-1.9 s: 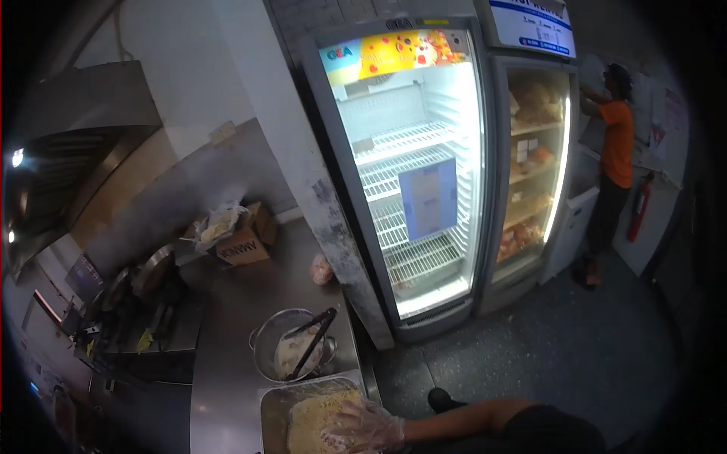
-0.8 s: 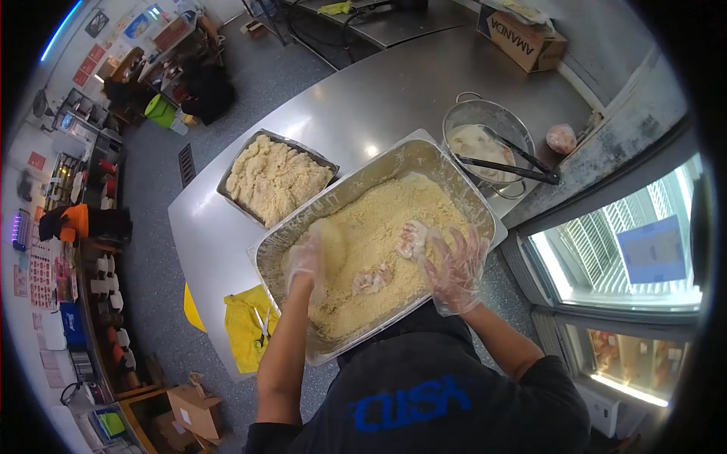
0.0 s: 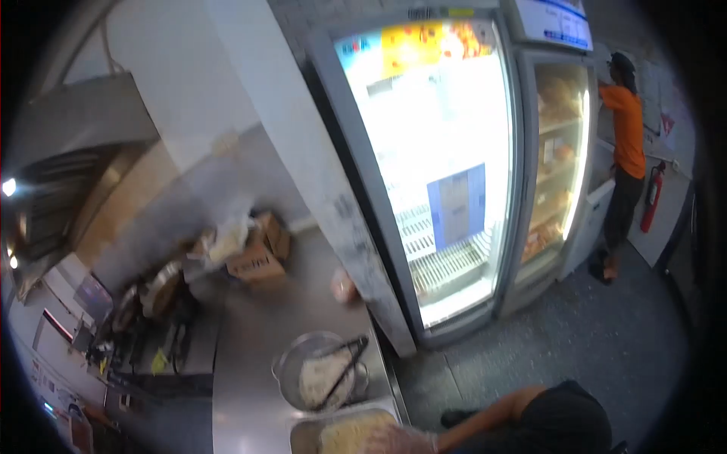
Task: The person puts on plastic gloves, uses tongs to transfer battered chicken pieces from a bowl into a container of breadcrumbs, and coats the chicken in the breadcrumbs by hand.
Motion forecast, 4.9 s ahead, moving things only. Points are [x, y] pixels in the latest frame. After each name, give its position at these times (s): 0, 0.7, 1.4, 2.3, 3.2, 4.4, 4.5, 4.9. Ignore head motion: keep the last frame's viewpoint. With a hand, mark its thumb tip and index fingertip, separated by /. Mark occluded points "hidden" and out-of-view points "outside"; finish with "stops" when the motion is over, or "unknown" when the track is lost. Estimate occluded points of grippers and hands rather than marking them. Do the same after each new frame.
left hand: outside/[325, 450] outside outside outside outside [372, 409]/[361, 397] stops
right hand: [381, 449]/[361, 432] outside/[366, 450] outside outside/[366, 453] outside/[366, 453] outside/[366, 451] stops

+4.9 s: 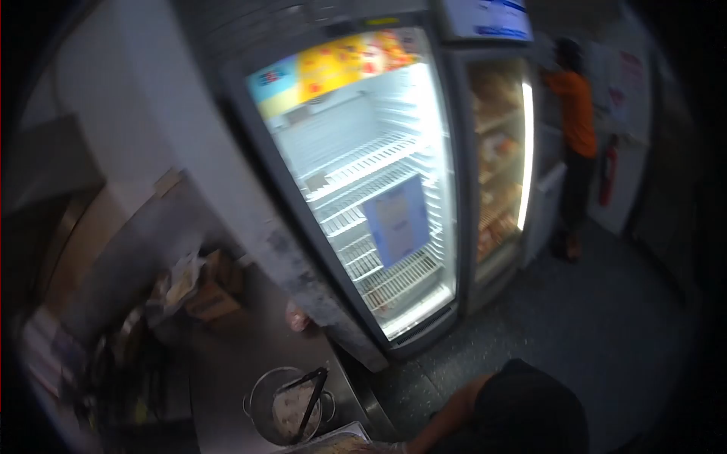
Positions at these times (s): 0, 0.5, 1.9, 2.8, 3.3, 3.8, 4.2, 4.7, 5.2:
left hand: [348, 433]/[335, 424] outside/[338, 449] outside outside outside outside outside outside outside

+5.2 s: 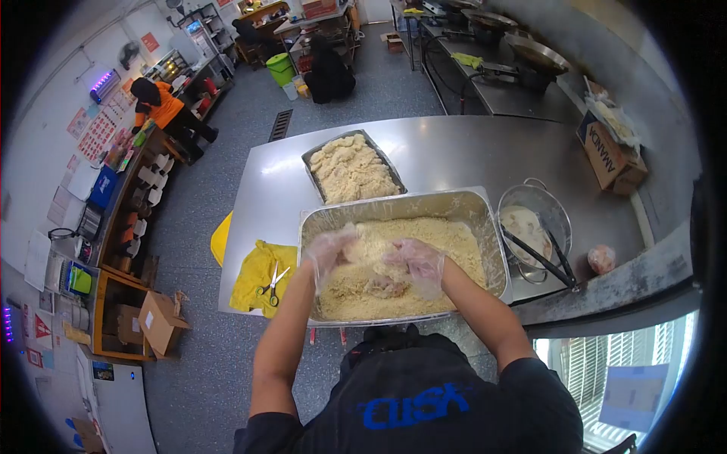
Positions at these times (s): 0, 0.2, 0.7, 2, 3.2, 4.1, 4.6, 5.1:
breaded chicken piece: [370, 247] [382, 260] [412, 202] [362, 181] stops
left hand: [355, 232]/[358, 231] [359, 258]/[359, 262] [350, 275]/[352, 276] [349, 243]/[346, 247] [351, 244]/[343, 256] [384, 235]/[373, 248] [413, 226]/[407, 244] [390, 244]/[389, 239]
right hand: [385, 258]/[378, 253] [391, 269]/[391, 264] [415, 198]/[408, 189] [357, 201]/[347, 193] [436, 229]/[438, 227] [466, 270]/[476, 278] [460, 246]/[448, 255] [436, 250]/[441, 230]

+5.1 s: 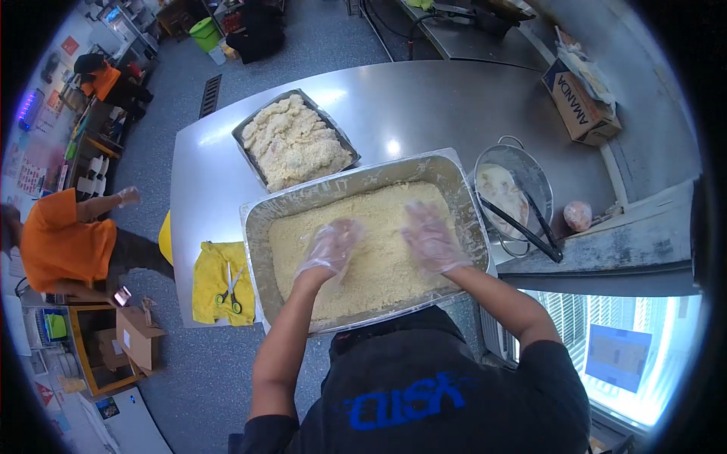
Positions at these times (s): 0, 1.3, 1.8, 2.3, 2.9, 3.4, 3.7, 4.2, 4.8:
left hand: [352, 235]/[350, 227] [391, 234]/[382, 215] [299, 227]/[328, 188] [296, 246]/[301, 232] [312, 263]/[315, 249] [316, 260]/[320, 247] [315, 262]/[318, 247] [322, 262]/[324, 249] [320, 263]/[323, 252]
right hand: [407, 232]/[410, 207] [420, 203]/[421, 184] [356, 295]/[350, 287] [373, 277]/[371, 268] [387, 228]/[399, 197] [384, 247]/[393, 213] [370, 227]/[381, 192] [379, 254]/[383, 220] [418, 219]/[418, 229]

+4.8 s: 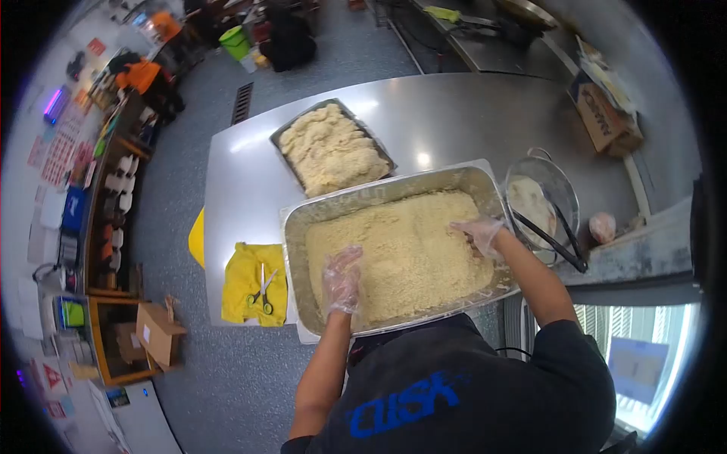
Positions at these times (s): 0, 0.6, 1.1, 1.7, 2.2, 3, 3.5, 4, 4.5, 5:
battered chicken piece: hidden hidden hidden hidden hidden hidden [412, 235] [389, 225] [359, 261] [320, 250]
left hand: [358, 266]/[361, 256] [370, 266]/[372, 257] [371, 273]/[375, 264] [363, 265]/[371, 260] [353, 265]/[353, 253] [353, 263]/[355, 257] [360, 259]/[361, 254] [359, 252]/[370, 239] [351, 271]/[334, 266] [332, 260]/[317, 248]
right hand: [452, 227]/[451, 237] [444, 219]/[461, 203] [454, 274]/[469, 263] [407, 217]/[419, 196] [402, 247]/[410, 215] [429, 263]/[418, 236] [421, 240]/[422, 225] [398, 239]/[421, 231] [408, 265]/[414, 240] [435, 268]/[437, 253]

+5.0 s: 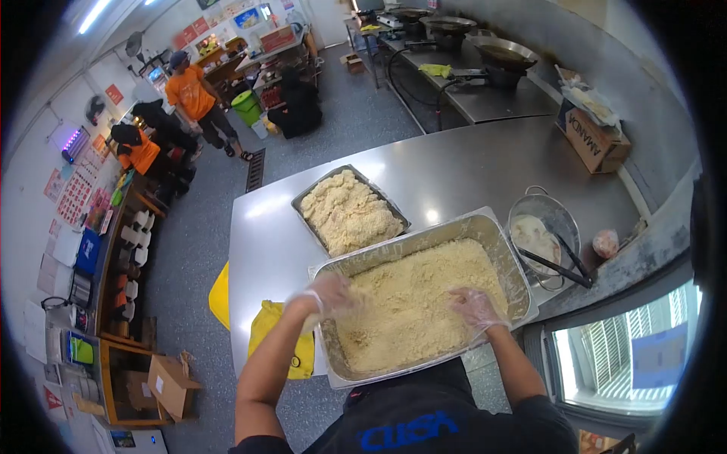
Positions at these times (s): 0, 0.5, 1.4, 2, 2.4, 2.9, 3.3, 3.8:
battered chicken piece: [348, 302] [349, 220] [353, 233] stops
left hand: [361, 308]/[346, 299] [360, 208]/[346, 207] [368, 296]/[360, 294] [330, 324]/[336, 319] [343, 323]/[348, 321] [435, 327]/[435, 299] [456, 322]/[456, 295] [362, 300]/[352, 302]
right hand: [453, 310]/[453, 296] [448, 309]/[446, 300] [458, 293]/[461, 305] [388, 326]/[387, 308] [396, 346]/[381, 327] [473, 289]/[472, 275] [476, 281]/[475, 275] [425, 314]/[424, 309]

